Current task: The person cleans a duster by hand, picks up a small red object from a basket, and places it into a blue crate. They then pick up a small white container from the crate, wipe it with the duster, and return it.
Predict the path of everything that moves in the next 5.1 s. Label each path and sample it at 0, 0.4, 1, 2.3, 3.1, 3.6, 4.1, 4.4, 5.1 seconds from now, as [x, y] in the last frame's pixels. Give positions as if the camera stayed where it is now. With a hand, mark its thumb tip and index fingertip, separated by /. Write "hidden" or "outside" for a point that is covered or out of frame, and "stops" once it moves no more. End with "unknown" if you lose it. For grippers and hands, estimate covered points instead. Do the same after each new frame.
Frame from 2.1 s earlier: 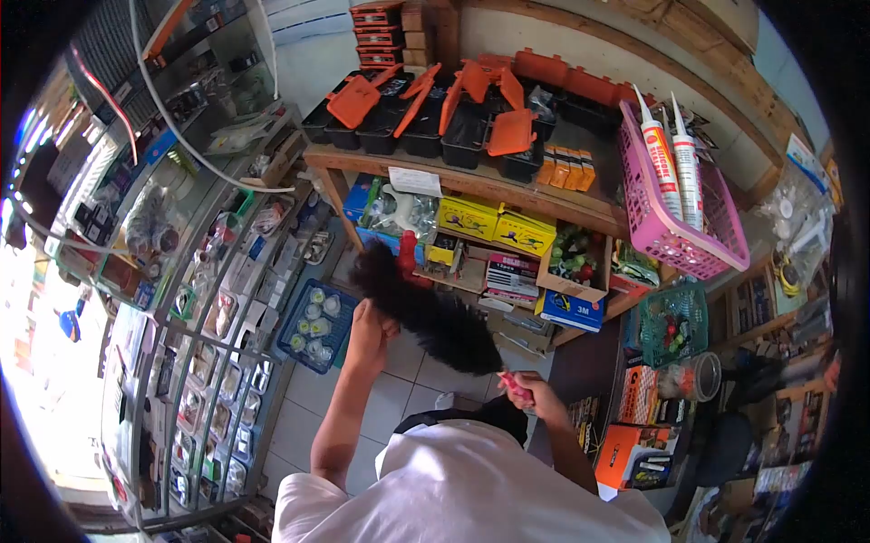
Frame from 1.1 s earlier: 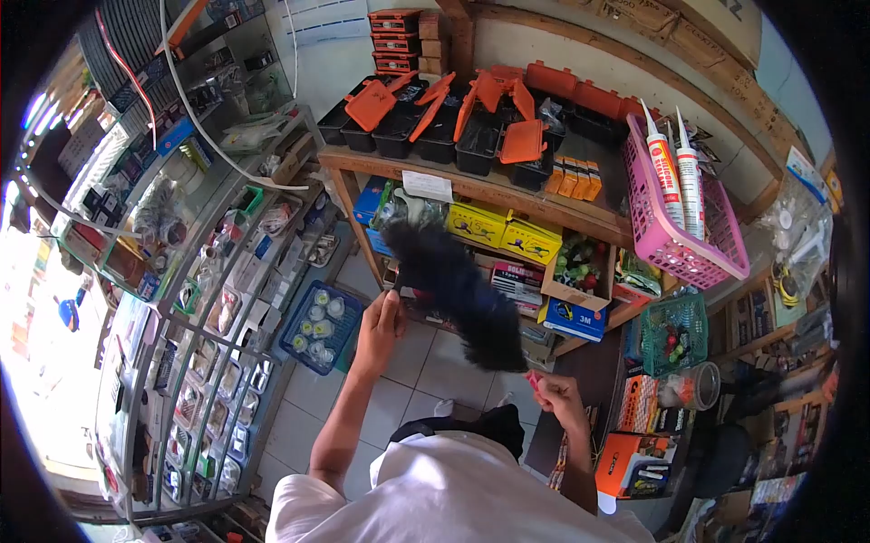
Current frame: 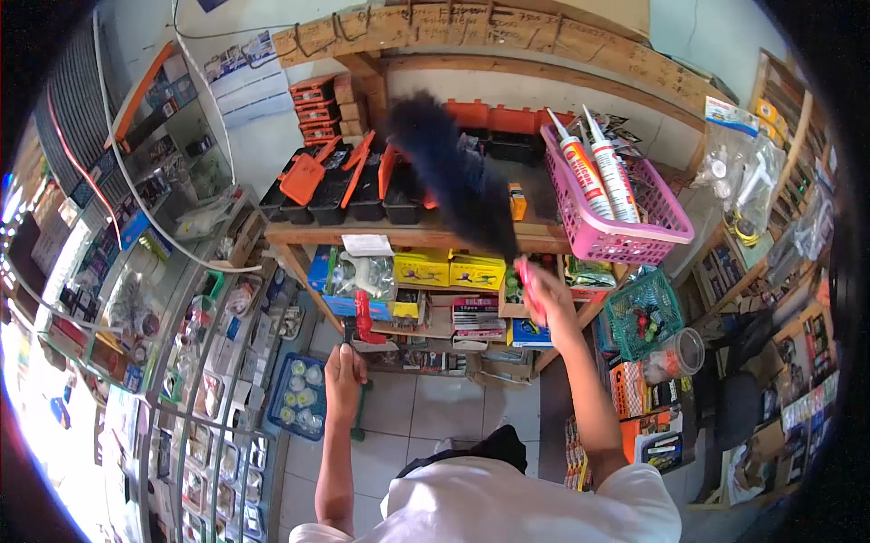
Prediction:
black feather duster with pink handle: [469, 194] [483, 171] [480, 172] [480, 172] [480, 172] [480, 172] [480, 172] [480, 165] [367, 321]
red plastic faucet: [364, 319] [386, 336] [474, 350] hidden hidden hidden hidden hidden hidden
red plastic faucet: [643, 320] [643, 320] [643, 320] [644, 314] [562, 371] [486, 391] [415, 377] [385, 353] [425, 312]
left hand: [344, 346]/[356, 365] [364, 357]/[375, 377] [451, 357]/[452, 376] [543, 270]/[541, 280] [539, 356]/[534, 376] [456, 386]/[456, 403] [385, 386]/[393, 400] [366, 375]/[376, 386] [397, 357]/[406, 355]
right hand: [538, 277]/[521, 268] [503, 221]/[497, 227] [506, 322]/[503, 316] [638, 328]/[647, 325] [575, 382]/[576, 369] [505, 390]/[497, 376] [529, 235]/[522, 248] [516, 209]/[505, 222] [449, 388]/[451, 379]

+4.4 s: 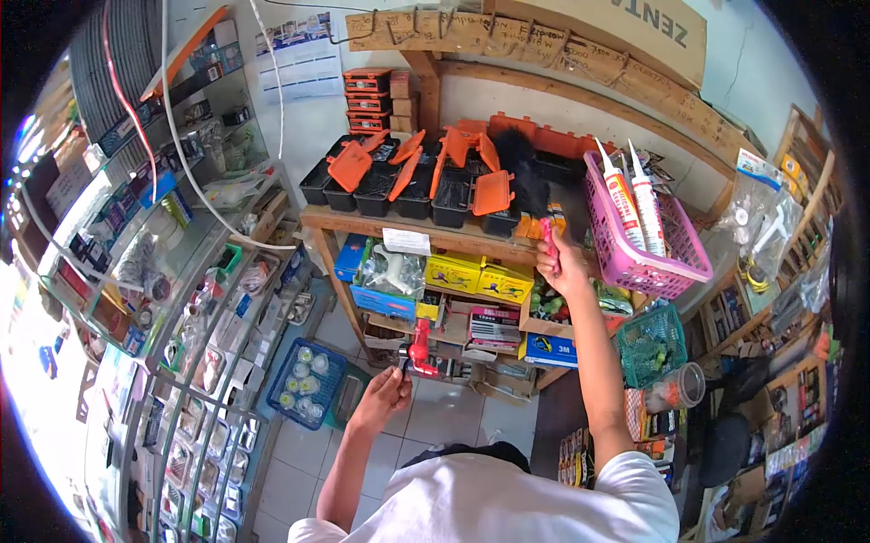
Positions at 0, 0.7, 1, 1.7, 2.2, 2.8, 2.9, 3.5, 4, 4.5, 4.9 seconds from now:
black feather duster with pink handle: [526, 181] [402, 317] [414, 302] [419, 304] [440, 303] [464, 313] [458, 321] [444, 322] [519, 343] [495, 329] [467, 353]
red plastic faucet: [420, 350] [468, 315] [472, 326] [480, 359] [501, 361] [507, 328] [491, 315] [487, 325] [462, 320] [450, 317] [446, 329]
left hand: [397, 371]/[405, 383] [433, 356]/[441, 355] [444, 356]/[447, 364] [449, 379]/[454, 391] [474, 375]/[473, 392] [472, 345]/[473, 356] [460, 334]/[461, 344] [447, 340]/[453, 351] [424, 326]/[423, 344] [420, 317]/[425, 332] [400, 307]/[404, 324]
right hand: [560, 228]/[547, 239] [482, 391]/[483, 382] [479, 384]/[483, 388] [478, 379]/[471, 397] [488, 388]/[495, 383] [512, 397]/[510, 391] [515, 400]/[508, 401] [509, 400]/[499, 406] [560, 410]/[548, 422] [547, 398]/[546, 414] [543, 398]/[537, 409]

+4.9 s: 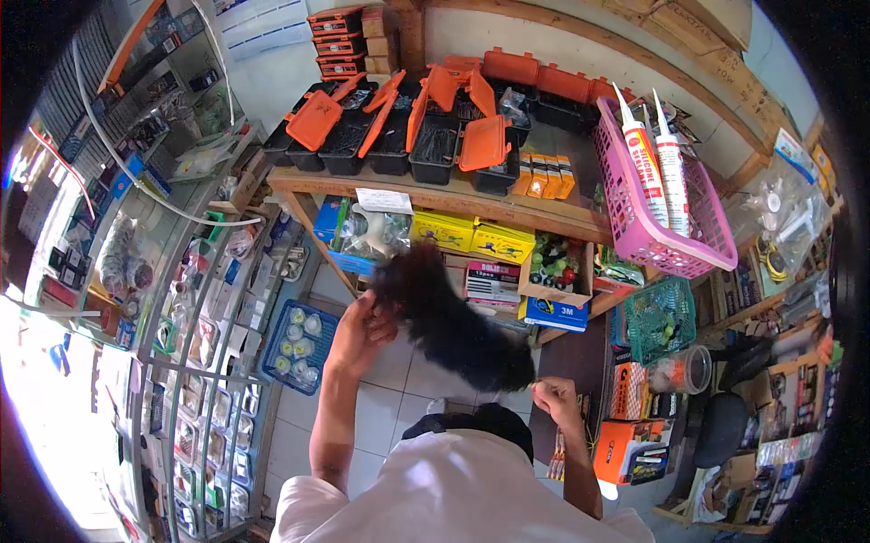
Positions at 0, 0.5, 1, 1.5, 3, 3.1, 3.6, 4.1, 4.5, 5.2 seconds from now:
black feather duster with pink handle: [455, 329] [445, 338] [447, 320] [435, 311] [425, 300] [437, 317] [419, 307] [433, 337] [427, 324] [457, 331]
red plastic faucet: [422, 317] [418, 331] [418, 320] [449, 332] [447, 337] [429, 326] [457, 321] [409, 254] [426, 267] [368, 243]
left hand: [368, 291]/[373, 311] [388, 313]/[396, 313] [373, 303]/[381, 319] [399, 318]/[407, 333] [398, 327]/[412, 327] [380, 308]/[390, 321] [403, 335]/[406, 333] [379, 318]/[387, 306] [391, 327]/[398, 305] [343, 276]/[348, 286]
right hand: [536, 387]/[529, 397] [529, 386]/[523, 408] [524, 381]/[523, 386] [514, 377]/[516, 371] [502, 378]/[509, 372] [503, 383]/[511, 375] [502, 379]/[498, 377] [508, 390]/[504, 396] [489, 380]/[482, 385] [512, 388]/[507, 390]

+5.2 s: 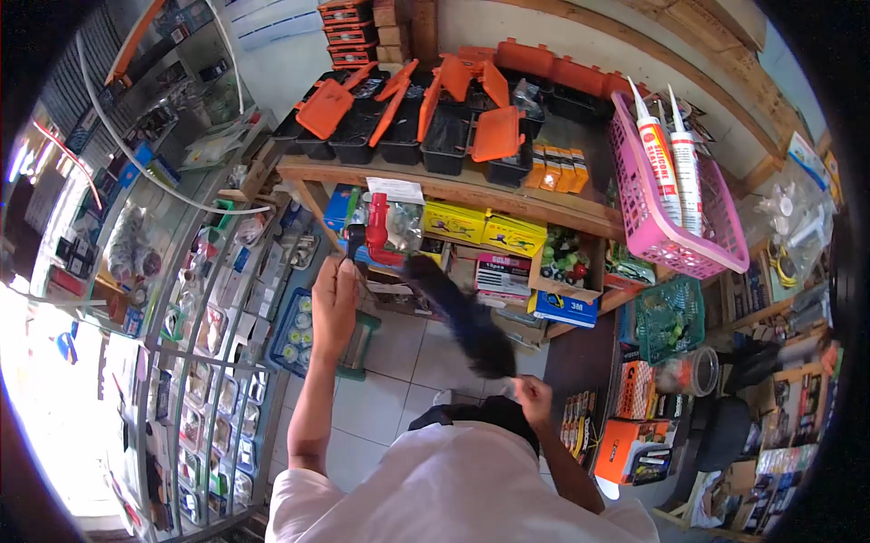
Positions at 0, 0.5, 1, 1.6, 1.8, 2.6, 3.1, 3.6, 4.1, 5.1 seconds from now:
black feather duster with pink handle: [466, 323] [474, 281] [455, 289] [451, 299] [461, 287] [456, 306] [557, 157] [539, 132] stops
red plastic faucet: [378, 232] [401, 253] [391, 268] [416, 277] [424, 280] [421, 275] [419, 272] [460, 293] [516, 322] hidden
left hand: [351, 265]/[357, 276] [371, 289]/[375, 279] [347, 262]/[357, 261] [359, 272]/[367, 268] [369, 266]/[374, 264] [360, 273]/[372, 271] [353, 267]/[361, 260] [403, 302]/[405, 291] [491, 319]/[485, 331] [583, 256]/[577, 267]
right hand: [519, 383]/[515, 384] [533, 376]/[532, 374] [536, 376]/[533, 372] [539, 370]/[538, 367] [541, 369]/[540, 367] [542, 376]/[542, 373] [593, 279]/[586, 273] [558, 200]/[569, 189] [557, 320]/[551, 317] [677, 331]/[684, 332]

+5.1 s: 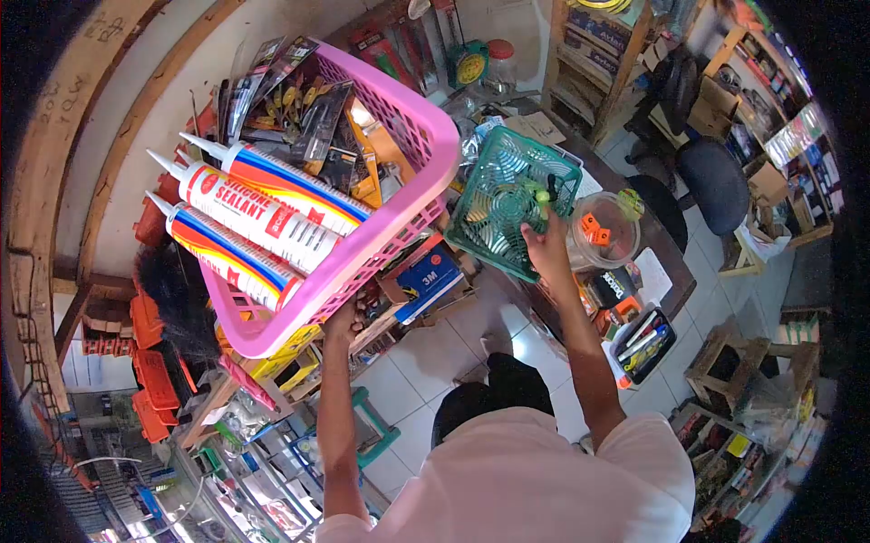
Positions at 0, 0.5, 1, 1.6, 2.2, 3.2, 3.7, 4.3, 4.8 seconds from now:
black feather duster with pink handle: [186, 315] [186, 315] [186, 315] [186, 315] [186, 315] [266, 456] [296, 437] [328, 398] [314, 408]
green plastic faucet: [542, 200] [538, 192] [471, 296] [410, 440] [325, 472] hidden hidden [265, 479] [274, 509]
left hand: [352, 285]/[361, 296] [351, 316]/[355, 322] [390, 350]/[401, 352] [388, 412]/[398, 421] [309, 467]/[323, 471] [226, 486]/[222, 477] [240, 486]/[247, 477] [257, 483]/[268, 477] [258, 505]/[274, 502]
right hand: [523, 228]/[540, 209] [522, 213]/[534, 194] [497, 323]/[487, 310] [452, 422]/[436, 424] [257, 386]/[259, 380] [318, 479]/[333, 475] [366, 453]/[381, 446] [415, 446]/[433, 440] [414, 447]/[434, 443]

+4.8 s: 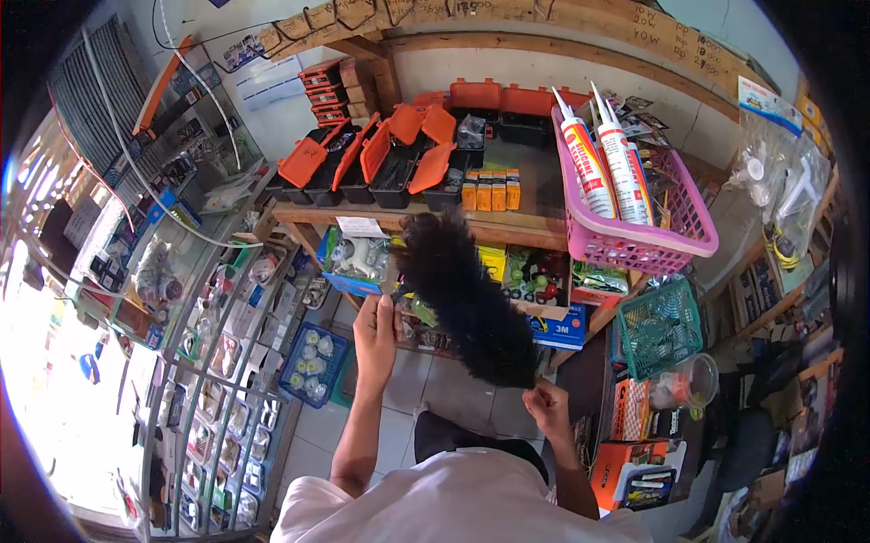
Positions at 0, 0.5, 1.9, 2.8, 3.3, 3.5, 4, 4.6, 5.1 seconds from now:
black feather duster with pink handle: [472, 304] [477, 316] [522, 308] [466, 311] [477, 281] [476, 312] [485, 288] [482, 269] [449, 308]
green plastic faucet: [420, 311] hidden [469, 282] [517, 332] [535, 344] [491, 288] [554, 371] [556, 359] [554, 363]
left hand: [385, 297]/[397, 313] [389, 307]/[404, 312] [445, 283]/[462, 290] [480, 338]/[489, 329] [493, 354]/[497, 361] [451, 312]/[461, 319] [508, 364]/[515, 367] [522, 365]/[522, 380] [521, 371]/[523, 382]
right hand: [527, 393]/[535, 405] [533, 405]/[541, 409] [556, 408]/[559, 416] [533, 398]/[540, 399] [529, 383]/[534, 374] [529, 396]/[534, 389] [533, 403]/[535, 394] [531, 389]/[538, 376] [542, 392]/[540, 387]

